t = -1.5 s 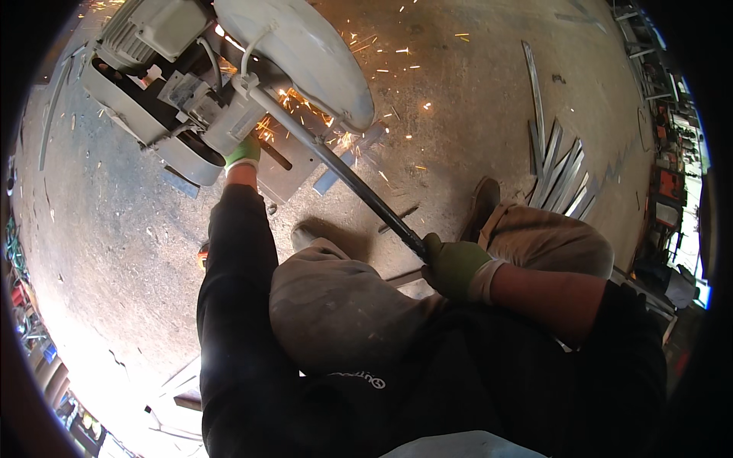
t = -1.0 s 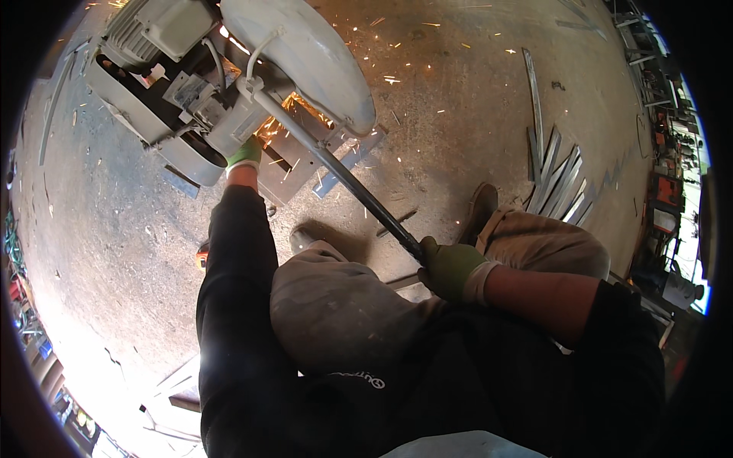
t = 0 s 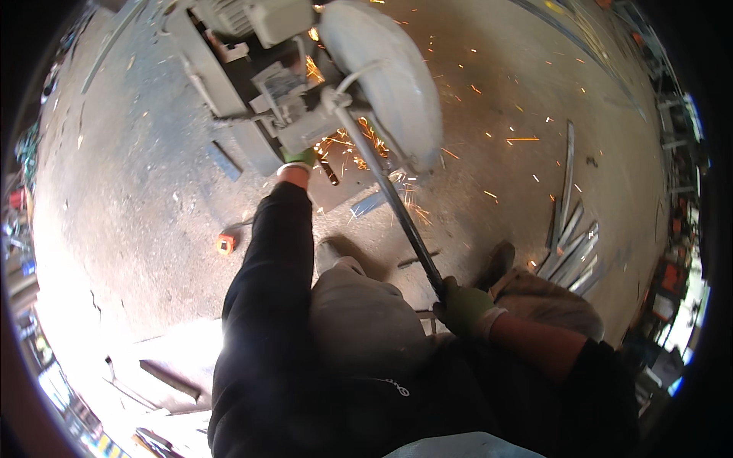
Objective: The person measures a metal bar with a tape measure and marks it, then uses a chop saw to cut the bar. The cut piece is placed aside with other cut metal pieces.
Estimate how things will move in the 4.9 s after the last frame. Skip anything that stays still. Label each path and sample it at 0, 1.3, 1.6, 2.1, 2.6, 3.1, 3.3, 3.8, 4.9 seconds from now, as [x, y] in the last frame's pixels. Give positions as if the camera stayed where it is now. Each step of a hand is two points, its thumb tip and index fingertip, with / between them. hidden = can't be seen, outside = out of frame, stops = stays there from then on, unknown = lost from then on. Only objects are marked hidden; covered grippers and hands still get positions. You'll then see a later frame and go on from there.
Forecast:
left hand: [309, 134]/[301, 123] [301, 149]/[293, 141] [303, 147]/[296, 139] stops
right hand: [439, 306]/[451, 292] [433, 301]/[445, 286] [433, 301]/[444, 286] [431, 300]/[442, 285] [429, 299]/[440, 284] stops

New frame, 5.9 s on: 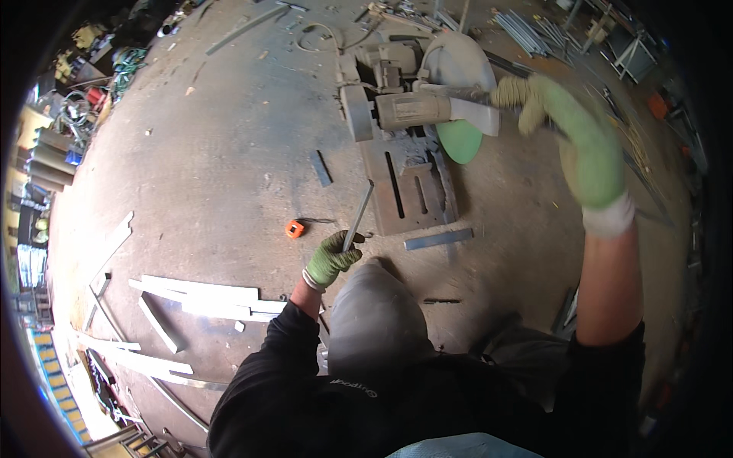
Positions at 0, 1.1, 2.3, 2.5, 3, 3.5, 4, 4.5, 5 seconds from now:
short flat metal piece: [359, 215] [451, 258] [465, 168] [465, 168] [471, 168] [525, 239] [593, 288] [542, 346] [507, 376]
left hand: [360, 254]/[362, 241] [450, 332]/[461, 318] [447, 349]/[454, 326] [452, 345]/[459, 328] [454, 347]/[459, 326] [450, 357]/[458, 334] [444, 359]/[457, 341] [435, 341]/[448, 323] [440, 332]/[446, 316]
right hand: [546, 94]/[532, 129] [459, 309]/[450, 291] [495, 183]/[490, 180] [492, 181]/[490, 179] [499, 180]/[501, 180] [548, 258]/[545, 250] [601, 312]/[598, 305] [516, 368]/[512, 373] [493, 376]/[488, 375]

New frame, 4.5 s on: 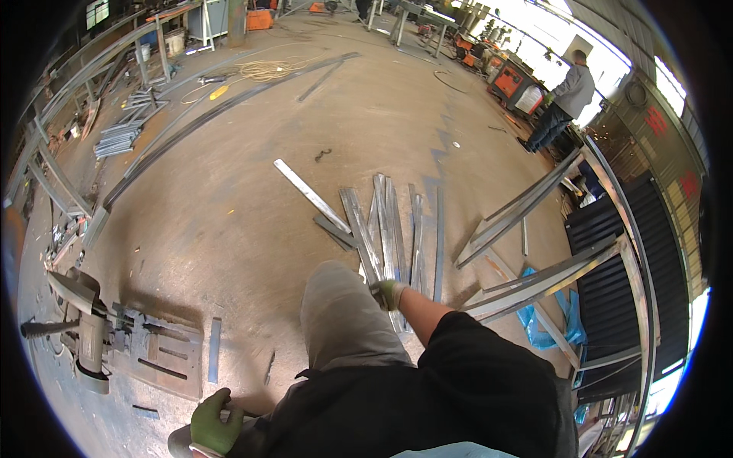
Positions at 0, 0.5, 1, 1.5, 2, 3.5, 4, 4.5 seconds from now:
short flat metal piece: [326, 270] [374, 296] [358, 261] [344, 229] hidden hidden hidden hidden
blue-grey flat metal bar: [214, 349] [214, 349] [214, 349] [214, 349] [214, 349] [218, 350] [211, 361] [178, 373]
left hand: [238, 410]/[225, 393] [234, 401]/[224, 389] [236, 406]/[224, 391] [236, 405]/[225, 390] [166, 411]/[148, 397] [229, 369]/[221, 364] [227, 375]/[229, 372] [184, 394]/[184, 396]
right hand: [367, 286]/[370, 292] [370, 312]/[369, 316] [367, 306]/[371, 312] [368, 266]/[373, 267] [362, 275]/[357, 279] [362, 226]/[361, 221] [358, 234]/[356, 230] [357, 234]/[355, 231]

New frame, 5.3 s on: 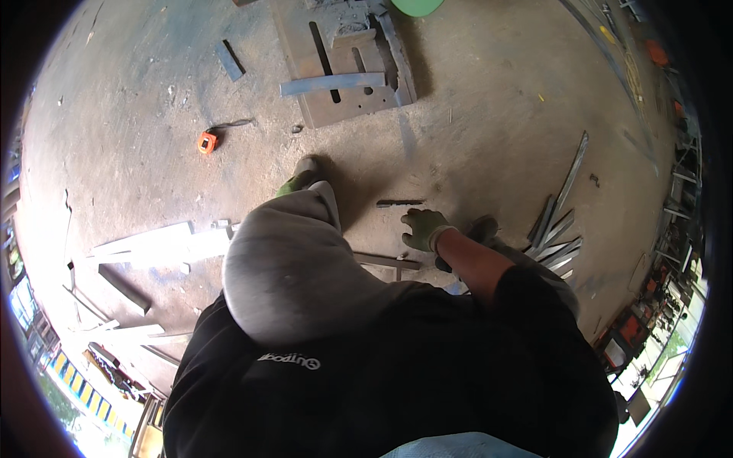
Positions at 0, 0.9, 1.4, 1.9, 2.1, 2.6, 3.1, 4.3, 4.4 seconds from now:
orange tape measure: [206, 142] [206, 142] [217, 143] [318, 168] [322, 169] [240, 139] [240, 110] [239, 103] [239, 104]
black marker pen: [400, 203] [396, 224] [408, 213] [341, 163] [354, 162] [428, 134] [393, 177] [350, 104] [349, 101]
left hand: [305, 277]/[301, 262] [236, 147]/[220, 135] [226, 145]/[218, 141] [327, 178]/[331, 155] [330, 180]/[340, 164] [246, 136]/[246, 138] [245, 106]/[246, 108] stops
right hand: [405, 238]/[405, 222] [408, 232]/[405, 224] [415, 225]/[410, 217] [331, 179]/[324, 173] [340, 182]/[337, 180] [415, 137]/[413, 140] [385, 188]/[389, 195] [335, 84]/[341, 113] [332, 82]/[338, 111]

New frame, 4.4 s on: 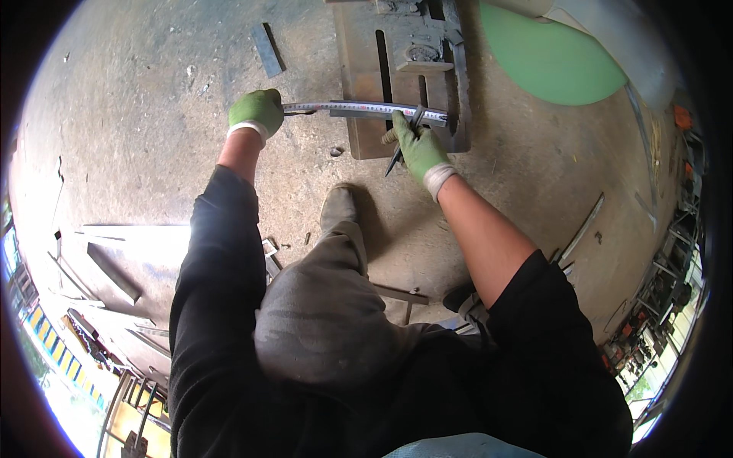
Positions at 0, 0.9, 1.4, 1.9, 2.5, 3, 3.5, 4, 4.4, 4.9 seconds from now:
blue-grey flat metal bar: [387, 112] [387, 112] [387, 112] [387, 112] [387, 112] [381, 110] [352, 117] [352, 113] [356, 144] [349, 151]
orange tape measure: [274, 109] [276, 111] [276, 115] [276, 117] [285, 141] [301, 177] [318, 191] [321, 195] [324, 192] [330, 194]
black marker pen: [405, 141] [392, 98] [391, 99] [409, 137] [416, 162] [379, 135] [349, 114] [351, 119] [359, 130] [358, 151]
left hand: [277, 104]/[276, 106] [279, 109]/[278, 108] [279, 112]/[278, 112] [279, 113]/[278, 114] [289, 137]/[288, 138] [303, 178]/[304, 177] [315, 189]/[319, 189] [318, 195]/[321, 194] [323, 191]/[326, 190] [329, 193]/[334, 190]
right hand: [393, 114]/[389, 145] [365, 94]/[362, 96] [363, 97]/[362, 99] [387, 130]/[384, 131] [397, 160]/[393, 159] [371, 130]/[363, 112] [350, 114]/[336, 106] [353, 115]/[343, 103] [355, 135]/[346, 119] [350, 152]/[341, 144]

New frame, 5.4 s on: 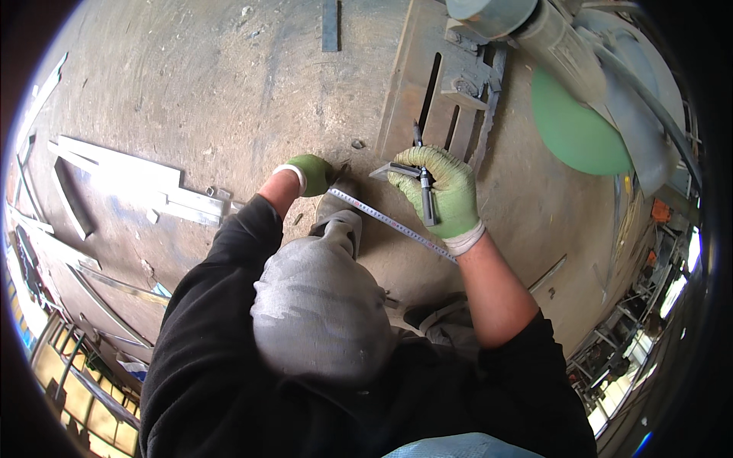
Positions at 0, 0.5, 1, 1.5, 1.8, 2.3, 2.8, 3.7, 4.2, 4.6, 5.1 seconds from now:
blue-grey flat metal bar: [395, 171] [423, 211] [428, 211] [381, 184] [430, 194] [432, 244] [407, 190] [414, 143] stops
orange tape measure: [326, 184] [326, 184] [243, 180] [247, 185] [257, 186] [262, 183] [279, 171] [334, 153] [373, 202] [383, 195] [385, 205]
black marker pen: [425, 183] [438, 220] [494, 215] [495, 211] [487, 214] [477, 218] [469, 220] [472, 182] [387, 205] [390, 201] [397, 207]
left hand: [326, 183]/[330, 180] [328, 182]/[328, 180] [249, 180]/[245, 180] [254, 186]/[243, 191] [267, 190]/[256, 186] [274, 188]/[264, 183] [286, 173]/[285, 163] [343, 159]/[340, 151] [383, 189]/[390, 183] [386, 187]/[388, 175] [381, 204]/[380, 203]
right hand: [395, 176]/[403, 161] [410, 208]/[420, 191] [448, 198]/[467, 175] [474, 173]/[473, 179] [485, 193]/[481, 197] [483, 208]/[481, 213] [454, 196]/[455, 196] [468, 172]/[462, 170] [367, 211]/[382, 196] [374, 206]/[387, 186] [376, 213]/[382, 197]

